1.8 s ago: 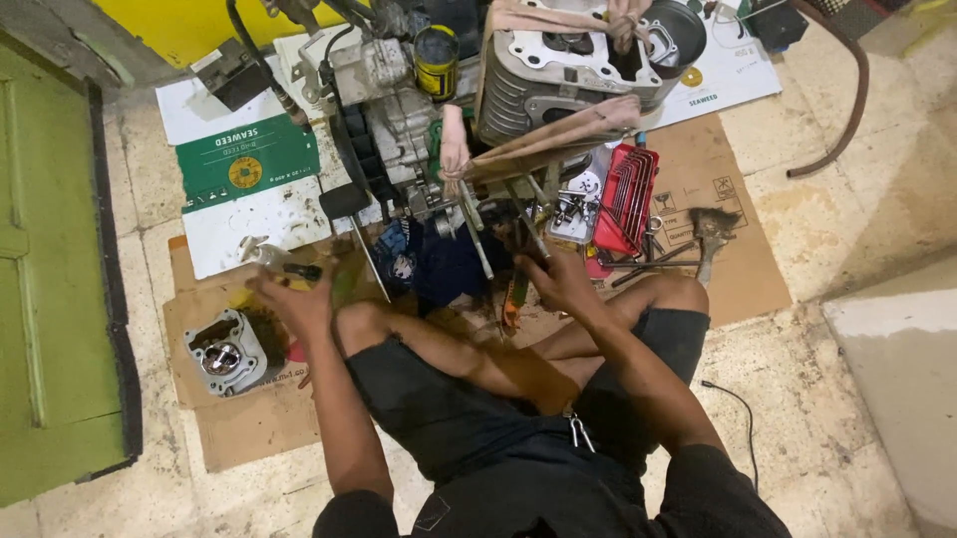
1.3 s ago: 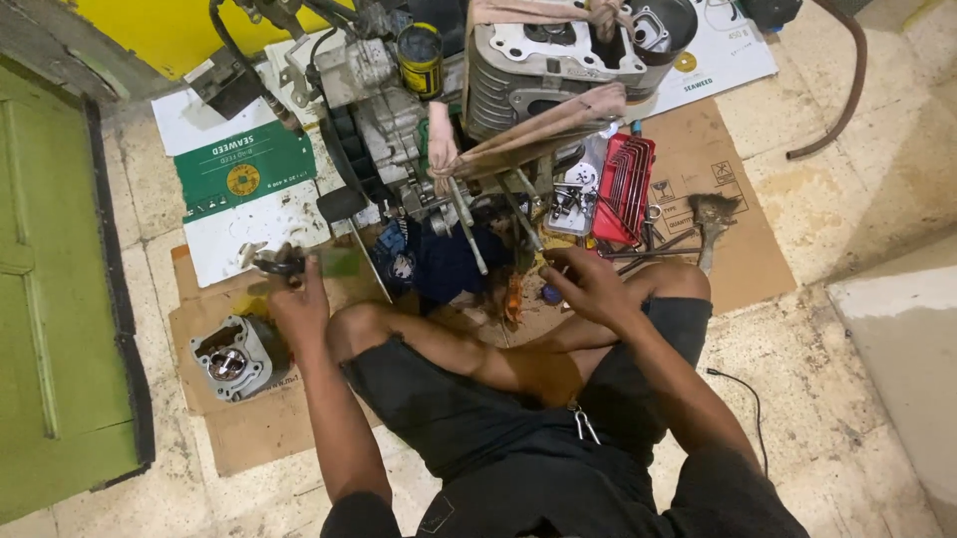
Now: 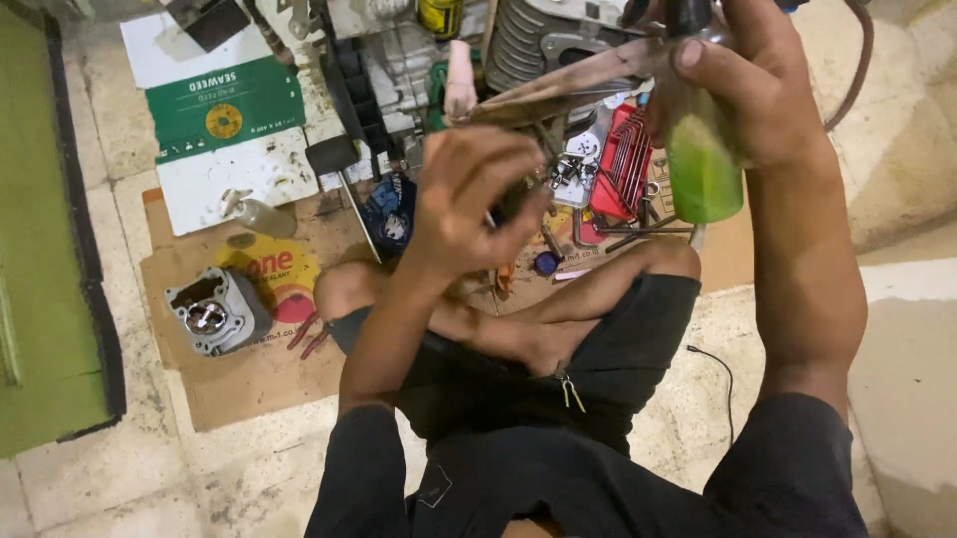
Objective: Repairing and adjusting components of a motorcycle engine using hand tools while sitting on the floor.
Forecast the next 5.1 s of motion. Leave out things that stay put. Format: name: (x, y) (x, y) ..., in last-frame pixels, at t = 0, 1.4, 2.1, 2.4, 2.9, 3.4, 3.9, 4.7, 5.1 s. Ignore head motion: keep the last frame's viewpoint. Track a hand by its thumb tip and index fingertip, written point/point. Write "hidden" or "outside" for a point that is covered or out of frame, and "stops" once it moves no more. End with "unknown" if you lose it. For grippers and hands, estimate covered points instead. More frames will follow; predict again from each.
spray bottle with green liquid and black nozzle: (700, 134) (724, 105) (730, 95) (729, 95) (711, 99) (706, 105) (689, 161) (572, 213) (578, 210)
left hand: (539, 192)/(537, 173) (545, 178)/(543, 167) (545, 177)/(542, 169) (544, 178)/(541, 170) (544, 178)/(541, 169) (542, 179)/(541, 170) (462, 220)/(457, 201) (537, 189)/(531, 179) (530, 210)/(533, 202)
right hand: (681, 53)/outside (681, 19)/outside (679, 13)/outside (678, 14)/outside outside (683, 8)/outside (665, 160)/(702, 89) (559, 206)/(581, 182) (579, 217)/(607, 181)

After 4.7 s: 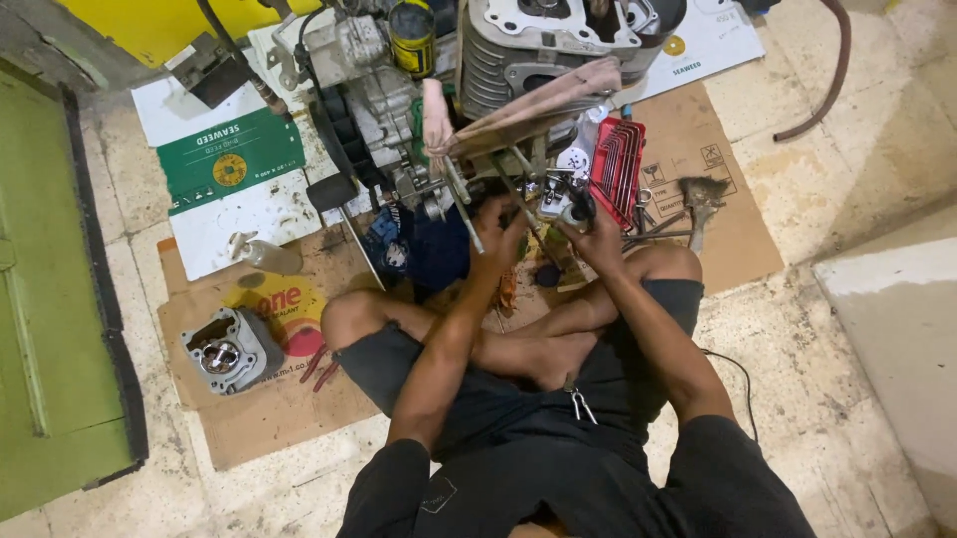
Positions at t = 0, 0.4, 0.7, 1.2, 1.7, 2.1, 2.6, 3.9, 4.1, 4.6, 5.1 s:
green-handled valve lapping tool: hidden (517, 292) (510, 284) (507, 299) (507, 304) hidden hidden hidden hidden (509, 305) (506, 315)
left hand: (526, 207)/(519, 198) (521, 228)/(524, 220) (496, 195)/(511, 197) (505, 209)/(503, 198) (508, 205)/(508, 197) (505, 198)/(506, 192) (516, 185)/(513, 187) (522, 193)/(522, 177) (538, 192)/(534, 174) (518, 193)/(519, 178) (531, 192)/(522, 173)
right hand: (551, 221)/(570, 196) (568, 231)/(592, 194) (517, 234)/(511, 218) (517, 205)/(507, 186) (513, 195)/(515, 179) (517, 187)/(518, 174) (508, 201)/(507, 190) (519, 180)/(516, 170) (514, 204)/(523, 187) (531, 208)/(527, 197) (508, 191)/(516, 176)

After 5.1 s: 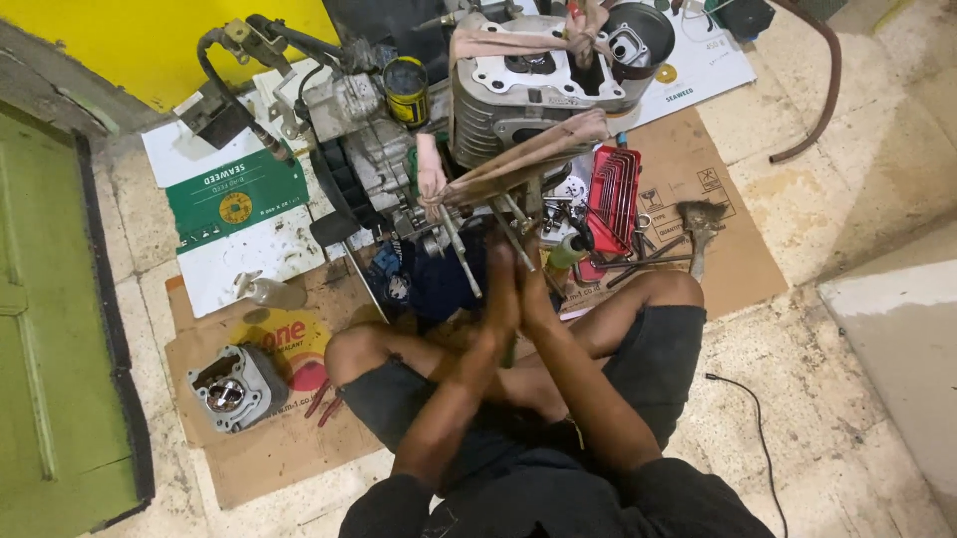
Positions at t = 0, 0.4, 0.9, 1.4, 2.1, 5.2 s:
left hand: (528, 232)/(519, 209) (540, 254)/(528, 223) (531, 255)/(528, 221) (515, 236)/(535, 232) (517, 231)/(512, 209) (486, 240)/(492, 217)
right hand: (508, 221)/(515, 204) (497, 247)/(510, 221) (522, 228)/(514, 217) (524, 225)/(521, 205) (547, 216)/(532, 204) (519, 264)/(512, 261)

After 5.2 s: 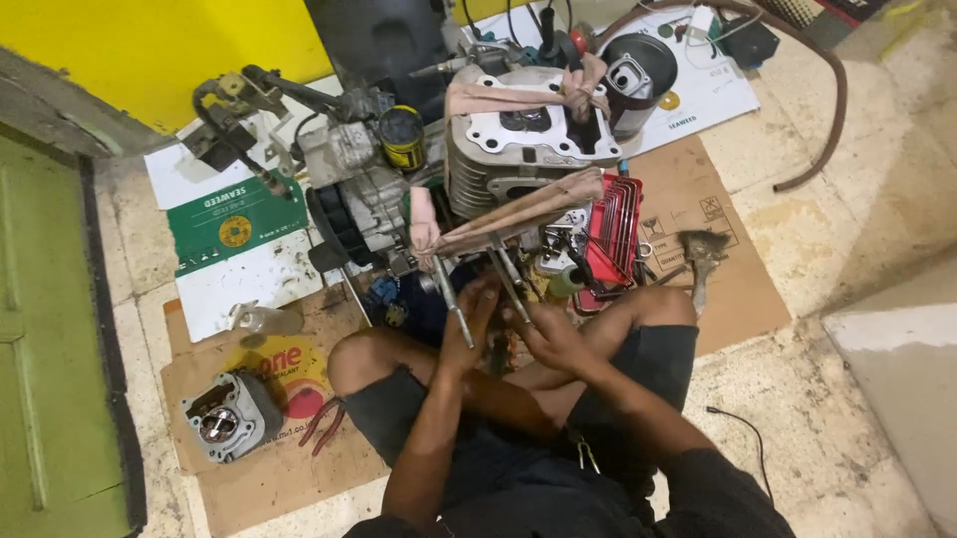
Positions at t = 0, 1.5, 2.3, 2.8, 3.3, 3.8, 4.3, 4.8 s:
left hand: (482, 293)/(489, 269) (517, 295)/(502, 284) (502, 283)/(508, 277) (504, 291)/(496, 281) (512, 294)/(503, 284) (515, 291)/(501, 282) (482, 260)/(495, 264) (506, 265)/(521, 259)
right hand: (516, 315)/(508, 310) (501, 311)/(518, 326) (497, 314)/(512, 329) (508, 306)/(517, 314) (518, 314)/(514, 309) (507, 324)/(512, 328) (504, 312)/(495, 303) (528, 290)/(514, 285)

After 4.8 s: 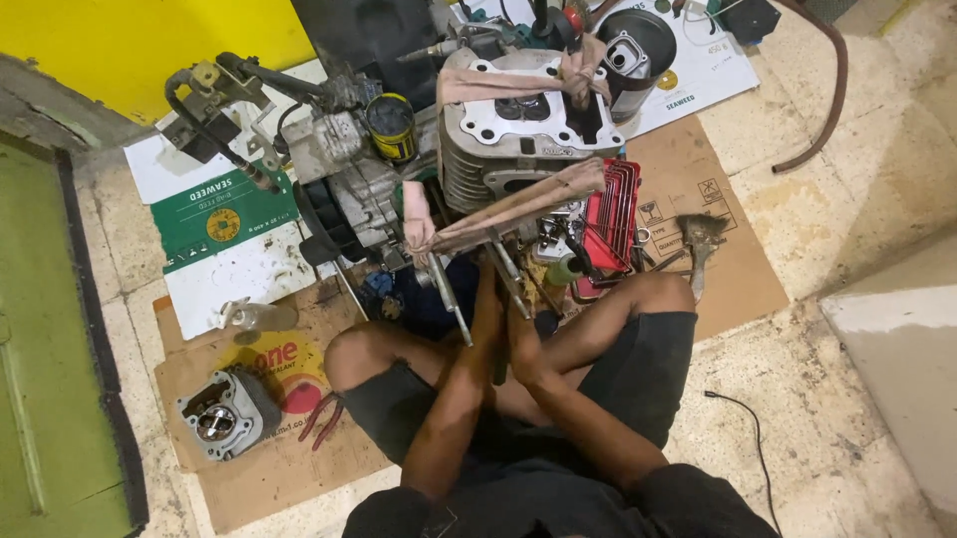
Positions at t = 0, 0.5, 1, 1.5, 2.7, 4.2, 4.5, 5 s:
left hand: (501, 257)/(517, 251) (507, 264)/(522, 258) (506, 253)/(520, 248) (501, 249)/(516, 246) (490, 256)/(509, 247) (492, 260)/(501, 254) (486, 261)/(497, 257) (487, 273)/(500, 256)
right hand: (524, 281)/(510, 276) (512, 281)/(520, 255) (501, 273)/(513, 241) (532, 306)/(516, 283) (514, 263)/(515, 259) (531, 270)/(532, 257) (526, 305)/(497, 280) (528, 310)/(510, 283)

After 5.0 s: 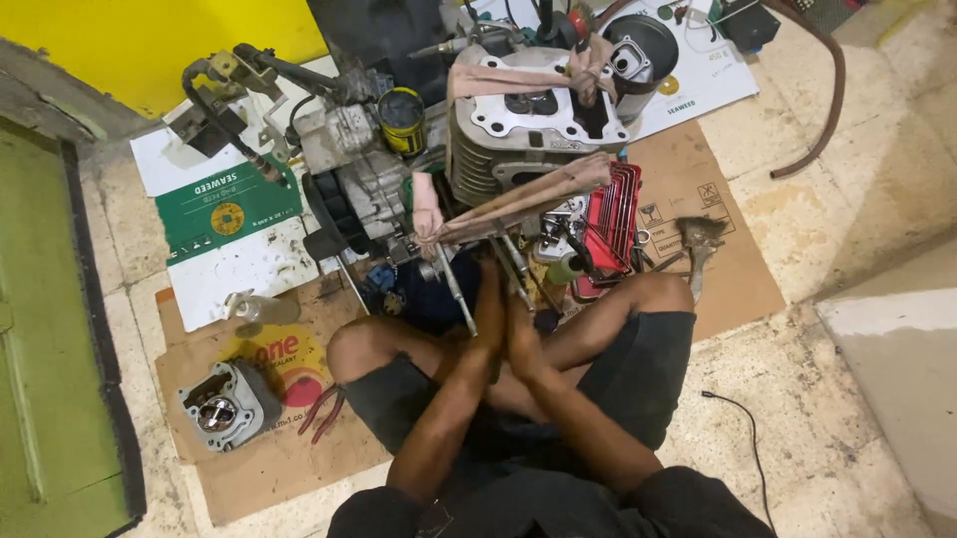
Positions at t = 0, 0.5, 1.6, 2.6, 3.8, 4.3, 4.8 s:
left hand: (496, 265)/(508, 250) (488, 253)/(507, 245) (521, 305)/(531, 282) (528, 298)/(526, 280) (522, 295)/(521, 260) (534, 265)/(522, 249) (545, 290)/(517, 263)
right hand: (531, 306)/(515, 279) (540, 272)/(529, 246) (535, 257)/(541, 241) (511, 271)/(524, 248) (577, 258)/(549, 229) (558, 284)/(543, 262) (526, 265)/(524, 240)

